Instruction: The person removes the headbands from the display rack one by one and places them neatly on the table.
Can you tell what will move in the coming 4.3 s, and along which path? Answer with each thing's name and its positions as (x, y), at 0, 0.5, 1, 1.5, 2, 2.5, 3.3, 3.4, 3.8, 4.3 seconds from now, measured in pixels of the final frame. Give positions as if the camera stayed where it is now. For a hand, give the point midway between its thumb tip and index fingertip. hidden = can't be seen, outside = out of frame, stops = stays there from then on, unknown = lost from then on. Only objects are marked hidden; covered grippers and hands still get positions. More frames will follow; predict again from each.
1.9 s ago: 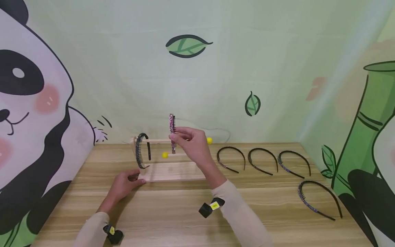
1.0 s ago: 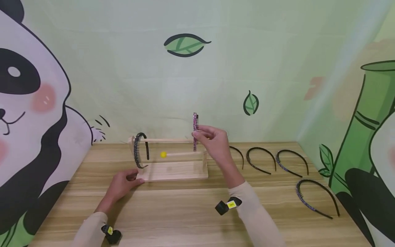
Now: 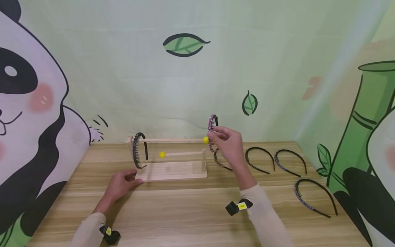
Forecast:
pink rhinestone toothed headband: (211, 128) (218, 127) (227, 129) (239, 135) (249, 144) (255, 155) (263, 170) (263, 171) (262, 176) (261, 178)
right hand: (207, 130) (212, 131) (221, 133) (232, 139) (241, 148) (246, 156) (255, 170) (255, 171) (255, 175) (254, 176)

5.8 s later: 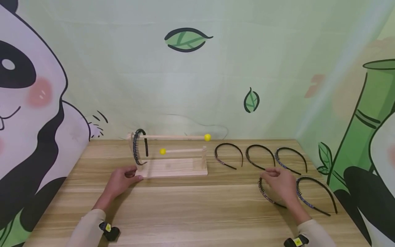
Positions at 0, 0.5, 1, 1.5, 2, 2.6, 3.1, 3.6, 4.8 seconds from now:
right hand: (255, 168) (251, 158) (235, 152) (217, 148) (196, 148) (167, 148) (150, 144) (141, 144) (136, 146)

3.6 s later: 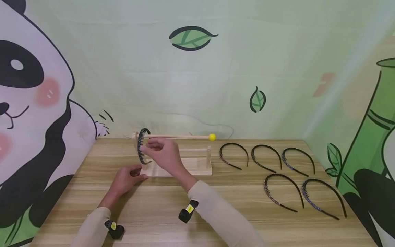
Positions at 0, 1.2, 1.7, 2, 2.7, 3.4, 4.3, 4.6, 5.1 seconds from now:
dark rhinestone toothed headband: (140, 143) (139, 143) (142, 141) (146, 138) (150, 131) (165, 127) (192, 127) (199, 127) (213, 127)
right hand: (145, 143) (141, 145) (143, 144) (147, 141) (150, 134) (165, 130) (190, 130) (197, 130) (209, 130)

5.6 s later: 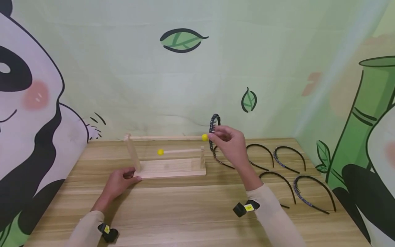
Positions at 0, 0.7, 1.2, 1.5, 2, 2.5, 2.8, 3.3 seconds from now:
dark rhinestone toothed headband: (212, 128) (220, 139) (221, 150) (222, 159) (223, 168) (224, 174) (224, 175) (223, 178)
right hand: (208, 132) (214, 141) (215, 152) (215, 160) (217, 168) (218, 172) stops

